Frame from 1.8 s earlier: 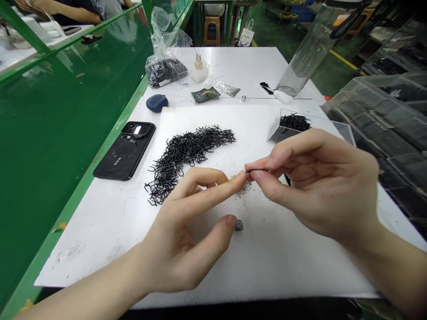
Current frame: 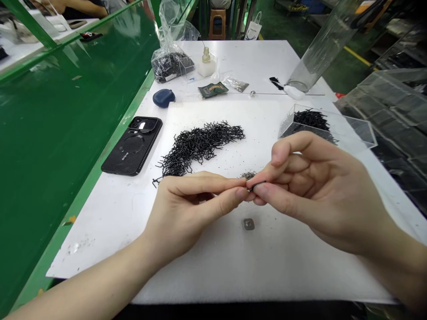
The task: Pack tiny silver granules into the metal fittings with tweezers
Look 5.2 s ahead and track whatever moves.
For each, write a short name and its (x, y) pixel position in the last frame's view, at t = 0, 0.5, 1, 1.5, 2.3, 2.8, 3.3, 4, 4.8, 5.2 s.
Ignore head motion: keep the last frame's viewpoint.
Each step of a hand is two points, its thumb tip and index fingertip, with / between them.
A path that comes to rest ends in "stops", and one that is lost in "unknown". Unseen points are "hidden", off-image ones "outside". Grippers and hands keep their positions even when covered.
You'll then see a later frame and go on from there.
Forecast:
thin bent black piece: (255, 186) (255, 186) (255, 184) (255, 184) (257, 187) (257, 186) (255, 185) (255, 184) (256, 183) (332, 96)
left hand: (262, 201)/(258, 189) (260, 204)/(256, 188) (266, 206)/(259, 189) (266, 207)/(256, 188) (267, 210)/(256, 189) (266, 209)/(258, 191) (262, 204)/(264, 189) (266, 204)/(260, 189) (253, 201)/(257, 186) (247, 225)/(268, 217)
right hand: (246, 195)/(281, 174) (247, 193)/(282, 180) (248, 192)/(283, 172) (246, 192)/(280, 171) (244, 196)/(281, 171) (244, 198)/(280, 172) (246, 190)/(280, 170) (244, 198)/(279, 170) (247, 189)/(275, 169) (320, 97)/(342, 91)

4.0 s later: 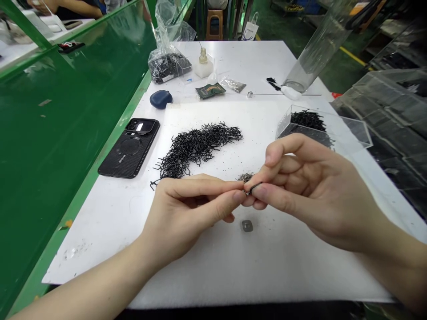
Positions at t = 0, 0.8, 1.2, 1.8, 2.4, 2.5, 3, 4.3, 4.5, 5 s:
black tweezers: hidden hidden (308, 191) (308, 191) (344, 178) (370, 126) (323, 144) (307, 154) (308, 150) (307, 154)
small square metal fitting: (247, 226) (247, 226) (247, 226) (262, 222) (252, 216) (252, 217) (250, 214) stops
thin bent black piece: (253, 187) (254, 185) (328, 97) hidden hidden hidden hidden hidden hidden hidden
left hand: (264, 206)/(258, 192) (252, 204)/(255, 189) (246, 227)/(267, 219) (231, 220)/(272, 225) (233, 215)/(246, 217) (234, 216)/(245, 220) (234, 217)/(250, 219) (239, 220)/(250, 223) stops
right hand: (242, 201)/(276, 172) (245, 191)/(272, 172) (316, 99)/(338, 92) (370, 84)/(359, 89) (295, 152)/(285, 150) (309, 125)/(291, 128) (266, 170)/(262, 171) (264, 176)/(265, 175) stops

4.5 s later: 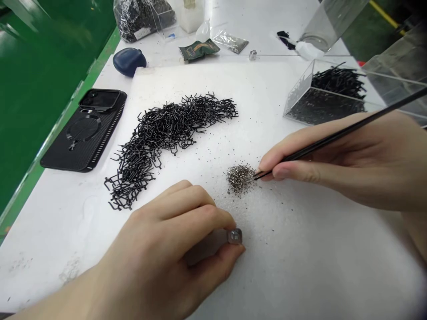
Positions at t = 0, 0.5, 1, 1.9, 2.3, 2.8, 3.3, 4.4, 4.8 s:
black tweezers: (340, 134) (337, 141) (337, 139) (331, 145) (331, 145) (331, 136) (333, 140) stops
left hand: (223, 231)/(235, 240) (221, 230)/(235, 240) (221, 229)/(233, 241) (244, 228)/(246, 223) (226, 231)/(235, 241) (225, 230)/(237, 240) (225, 231)/(239, 240) (226, 230)/(240, 240) (224, 221)/(236, 230)
right hand: (261, 174)/(264, 175) (259, 175)/(260, 175) (259, 175)/(260, 176) (255, 175)/(255, 172) (256, 176)/(257, 174) (257, 172)/(258, 171) (257, 173)/(258, 173) (258, 175)/(258, 173) (260, 178)/(255, 168)

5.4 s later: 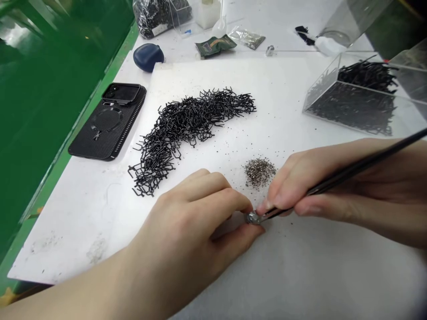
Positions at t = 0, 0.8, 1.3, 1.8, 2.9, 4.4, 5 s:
black tweezers: (347, 173) (344, 183) (337, 185) (342, 182) (352, 151) (341, 172) (336, 172)
left hand: (243, 210)/(246, 222) (241, 211)/(247, 221) (241, 217)/(246, 224) (256, 216)/(254, 230) (243, 217)/(251, 220) (245, 217)/(256, 218) (242, 215)/(255, 218)
right hand: (279, 219)/(276, 213) (280, 220)/(275, 221) (260, 256)/(239, 195) (285, 216)/(275, 220) (278, 193)/(274, 197) (271, 211)/(262, 213) (265, 215)/(257, 208)

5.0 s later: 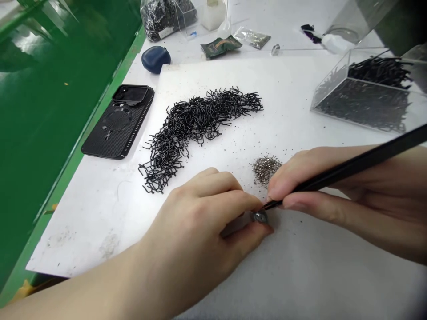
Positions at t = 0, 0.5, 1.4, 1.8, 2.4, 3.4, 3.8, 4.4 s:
black tweezers: (350, 167) (349, 174) (352, 182) (361, 168) (354, 180) (355, 175) (356, 177) (355, 170)
right hand: (275, 211)/(266, 204) (278, 211)/(265, 206) (277, 209)/(265, 205) (286, 204)/(282, 209) (284, 219)/(277, 214) (285, 212)/(277, 214) (286, 222)/(279, 211) (286, 209)/(279, 207)

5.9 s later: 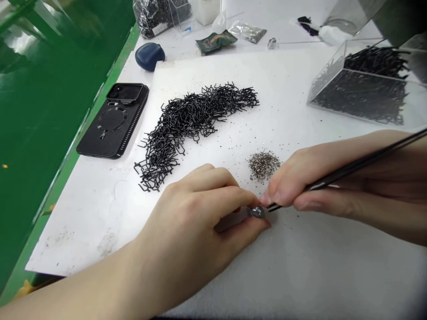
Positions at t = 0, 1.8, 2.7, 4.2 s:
black tweezers: (348, 169) hidden (342, 193) (342, 193)

